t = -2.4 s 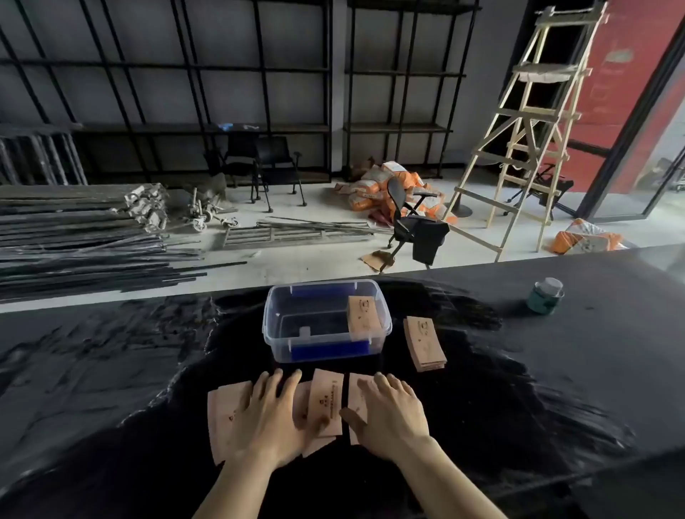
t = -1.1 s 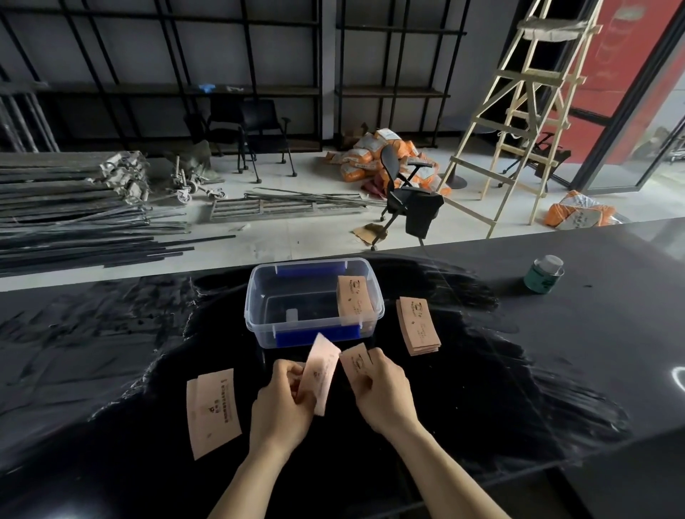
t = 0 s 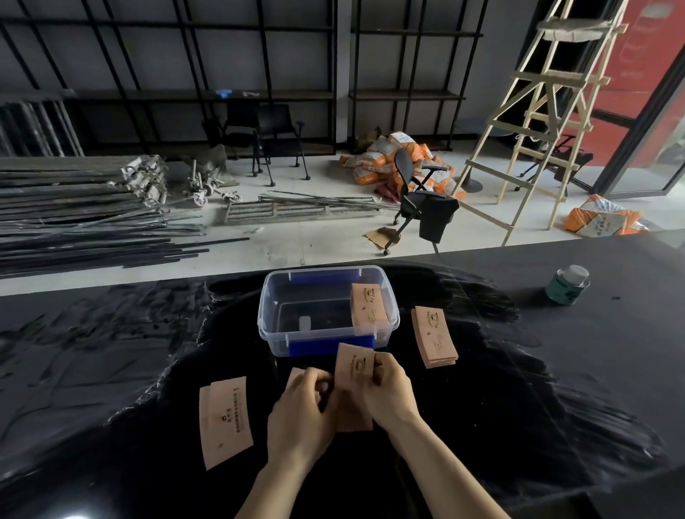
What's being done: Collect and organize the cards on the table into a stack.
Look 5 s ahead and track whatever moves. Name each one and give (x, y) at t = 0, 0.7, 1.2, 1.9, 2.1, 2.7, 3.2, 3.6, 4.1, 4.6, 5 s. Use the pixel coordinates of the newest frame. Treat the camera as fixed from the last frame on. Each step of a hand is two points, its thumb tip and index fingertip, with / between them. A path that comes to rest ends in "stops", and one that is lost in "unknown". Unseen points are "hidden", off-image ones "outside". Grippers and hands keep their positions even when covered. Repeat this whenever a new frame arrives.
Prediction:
stack of brown paper cards: (354, 383) (340, 395) (336, 393) (320, 393) (321, 392) (317, 393) (310, 396) (294, 401) (288, 398) (297, 398) (371, 398)
brown paper card: (229, 419) (229, 419) (229, 419) (228, 405) (237, 390) (298, 398) hidden hidden hidden hidden hidden
brown paper card: (205, 425) (205, 425) (205, 425) (205, 425) (205, 425) (205, 425) (205, 425) (222, 406) (255, 399) hidden hidden
left hand: (342, 383)/(329, 370) (309, 384)/(306, 372) (337, 392)/(320, 367) (254, 409)/(215, 383) (242, 392)/(226, 370) (311, 383)/(303, 366) (264, 390)/(252, 364) (226, 412)/(206, 384) (251, 392)/(246, 381) (295, 395)/(278, 380) (371, 391)/(350, 375)
right hand: (363, 376)/(366, 360) (350, 385)/(349, 368) (345, 381)/(348, 360) (327, 384)/(332, 362) (326, 385)/(331, 363) (317, 387)/(315, 376) (314, 390)/(316, 369) (299, 395)/(302, 372) (296, 390)/(296, 373) (301, 388)/(303, 373) (381, 388)/(379, 371)

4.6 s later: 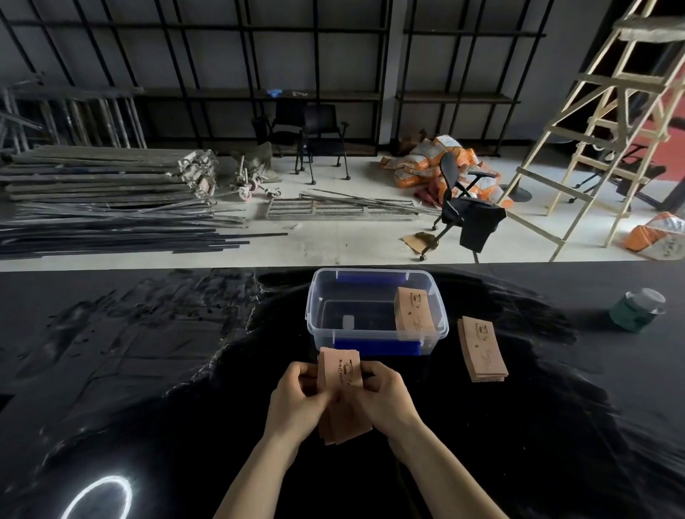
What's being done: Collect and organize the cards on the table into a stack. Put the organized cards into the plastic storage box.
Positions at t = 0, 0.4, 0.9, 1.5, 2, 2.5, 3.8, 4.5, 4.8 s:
stack of brown paper cards: (341, 395) (416, 405) (489, 372) (487, 341) (487, 352) (514, 361) (518, 364) (423, 388) (387, 392)
left hand: (340, 392)/(324, 376) (417, 398)/(396, 379) (488, 370)/(464, 343) (490, 341)/(469, 321) (478, 352)/(454, 330) (505, 381)/(506, 336) (505, 348)/(506, 369) (419, 406)/(422, 367) (388, 411)/(392, 372)
right hand: (346, 385)/(347, 372) (426, 396)/(425, 379) (498, 361)/(499, 356) (500, 339)/(495, 332) (499, 350)/(502, 337) (526, 378)/(523, 344) (567, 354)/(500, 360) (466, 343)/(445, 353) (414, 368)/(410, 381)

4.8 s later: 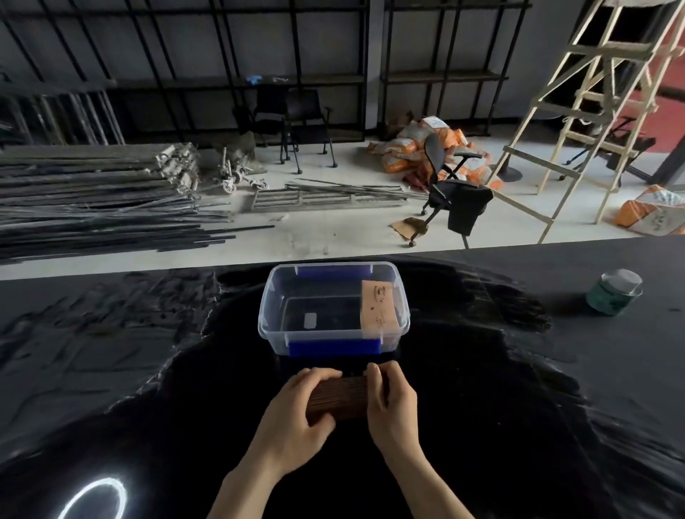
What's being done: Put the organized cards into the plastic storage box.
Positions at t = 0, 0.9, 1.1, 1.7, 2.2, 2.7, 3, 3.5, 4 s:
stack of brown paper cards: (339, 397) (340, 392) (341, 393) (343, 392) (349, 391) (330, 344) (322, 344) (308, 322) (305, 317)
left hand: (338, 418)/(344, 375) (302, 366)/(316, 363) (302, 369)/(315, 366) (354, 396)/(355, 358) (349, 403)/(359, 369) (332, 352)/(323, 331) (327, 344)/(318, 331) (311, 315)/(305, 308) (309, 309)/(302, 304)
right hand: (370, 369)/(365, 384) (375, 361)/(366, 378) (374, 363)/(366, 380) (377, 362)/(370, 382) (375, 361)/(368, 380) (337, 343)/(342, 321) (325, 333)/(336, 312) (356, 312)/(375, 278) (368, 344)/(361, 326)

